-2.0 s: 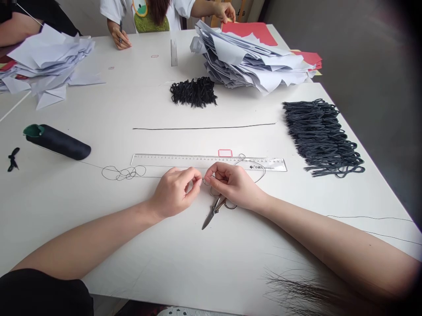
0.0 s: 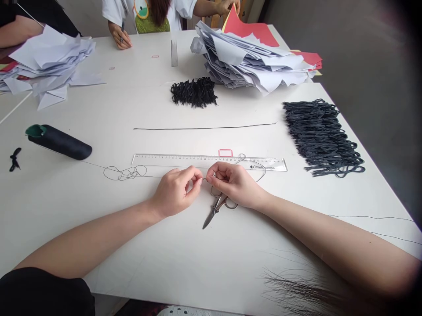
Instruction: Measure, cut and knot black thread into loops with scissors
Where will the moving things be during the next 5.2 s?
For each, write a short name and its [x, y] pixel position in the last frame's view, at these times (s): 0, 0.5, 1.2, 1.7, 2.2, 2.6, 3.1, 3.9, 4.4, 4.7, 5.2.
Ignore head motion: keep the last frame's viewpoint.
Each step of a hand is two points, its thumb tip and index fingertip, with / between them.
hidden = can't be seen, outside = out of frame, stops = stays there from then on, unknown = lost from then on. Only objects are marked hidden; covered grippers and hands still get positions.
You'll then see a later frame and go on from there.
long thin black thread: [204, 178] [201, 172] [191, 168] [199, 162] [210, 157] [219, 153] [242, 171] [223, 162] [219, 157] [212, 176] [217, 162]
left hand: [199, 180]/[200, 184] [189, 173]/[191, 177] [179, 159]/[177, 163] [182, 163]/[180, 162] [193, 165]/[195, 168] [197, 168]/[196, 171] [163, 147]/[164, 135] [230, 160]/[236, 162] [214, 152]/[216, 166] [208, 147]/[213, 158] [219, 154]/[217, 171]
right hand: [207, 178]/[209, 182] [209, 170]/[212, 176] [203, 182]/[203, 184] [221, 155]/[222, 164] [235, 143]/[233, 150] [252, 132]/[248, 139] [288, 116]/[246, 117] [231, 154]/[224, 141] [230, 154]/[224, 152] [216, 198]/[207, 195] [223, 163]/[217, 158]

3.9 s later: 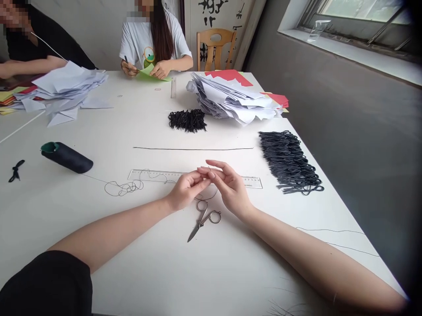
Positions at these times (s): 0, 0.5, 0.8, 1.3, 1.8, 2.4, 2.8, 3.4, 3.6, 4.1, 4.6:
long thin black thread: [206, 179] [204, 175] [196, 190] [202, 179] [202, 179] [205, 180] [205, 180] [203, 179] [209, 182] stops
left hand: [211, 177]/[217, 180] [199, 171]/[202, 182] [194, 166]/[199, 176] [203, 173]/[202, 186] [202, 173]/[200, 185] [204, 177]/[206, 188] [203, 176]/[205, 188] [200, 177]/[203, 169] [212, 185]/[210, 180] [207, 178]/[209, 181] [208, 180]/[209, 183]
right hand: [211, 173]/[207, 163] [211, 173]/[207, 171] [199, 208]/[191, 205] [206, 180]/[202, 176] [210, 173]/[201, 176] [207, 176]/[207, 180] [211, 173]/[205, 178] [211, 176]/[210, 181] [209, 177]/[210, 185] [211, 173]/[206, 182] [208, 176]/[207, 182]

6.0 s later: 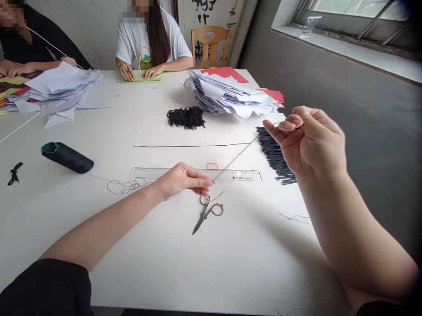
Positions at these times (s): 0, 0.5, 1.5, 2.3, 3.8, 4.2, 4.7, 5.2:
long thin black thread: [232, 162] [211, 171] [226, 165] [204, 180] [222, 163] [222, 160] [221, 162] [198, 181]
right hand: [292, 105]/[304, 116] [333, 96]/[336, 117] [278, 112]/[286, 124] [206, 179]/[205, 176] [240, 147]/[241, 152] [244, 145]/[244, 148] [242, 146]/[241, 149] [220, 205]/[213, 212]

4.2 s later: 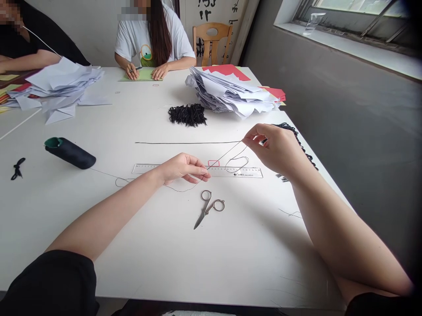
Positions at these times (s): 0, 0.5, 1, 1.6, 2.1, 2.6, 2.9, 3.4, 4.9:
small metal scissors: [207, 208] [207, 208] [206, 211] [220, 185] [220, 185] [221, 186] [221, 186] [219, 191] [209, 202]
long thin black thread: [224, 155] [223, 157] [200, 177] [199, 176] [199, 178] [199, 177] [199, 177] [195, 179] [199, 182]
left hand: [209, 172]/[206, 175] [209, 173]/[205, 176] [206, 169]/[202, 172] [205, 169]/[201, 173] [206, 171]/[202, 174] [206, 172]/[203, 174] [206, 172]/[202, 174] [205, 168]/[200, 172] [210, 163]/[205, 169]
right hand: [246, 141]/[245, 144] [244, 142]/[242, 146] [222, 200]/[214, 207] [219, 199]/[230, 192] [216, 200]/[234, 192] [217, 197]/[234, 192] [217, 197]/[234, 192] [225, 200]/[225, 197] [204, 181]/[202, 185]

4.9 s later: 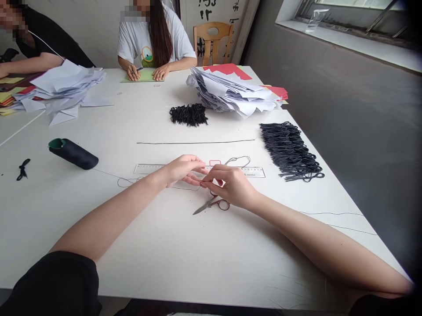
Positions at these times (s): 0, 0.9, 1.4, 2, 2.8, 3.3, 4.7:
long thin black thread: [200, 182] [198, 202] [207, 168] [212, 170] [212, 169] [211, 169] [215, 166]
left hand: [211, 163]/[206, 169] [207, 149]/[208, 155] [209, 157]/[206, 167] [212, 166]/[212, 173] [212, 167]/[212, 174] [210, 166]/[210, 174] [212, 165]/[206, 173]
right hand: [206, 181]/[203, 186] [202, 199]/[199, 200] [208, 162]/[208, 167] [213, 162]/[212, 166] [213, 162]/[211, 162] [213, 163]/[208, 166] [227, 147]/[231, 156]

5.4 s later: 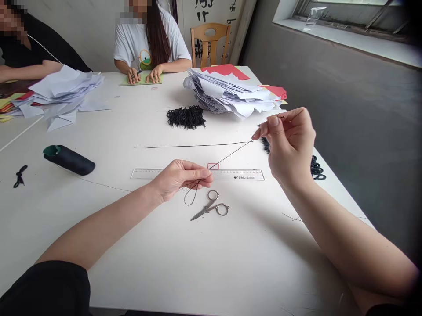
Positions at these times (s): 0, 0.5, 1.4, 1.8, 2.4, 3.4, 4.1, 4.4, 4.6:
long thin black thread: [228, 157] [229, 171] [220, 187] [225, 149] [222, 176] [205, 168] [209, 167] [214, 159] [213, 158]
left hand: [211, 171]/[210, 176] [198, 197]/[195, 201] [221, 181]/[230, 177] [210, 169]/[206, 174] [202, 170]/[199, 174] [182, 195]/[181, 192] [207, 178]/[204, 178] [200, 175]/[199, 178] [199, 174]/[196, 177]
right hand: [270, 117]/[274, 127] [321, 93]/[320, 112] [225, 170]/[227, 174] [271, 119]/[275, 129] [253, 160]/[250, 161] [227, 147]/[232, 154] [216, 160]/[220, 166] [229, 143]/[235, 149] [229, 144]/[235, 149]

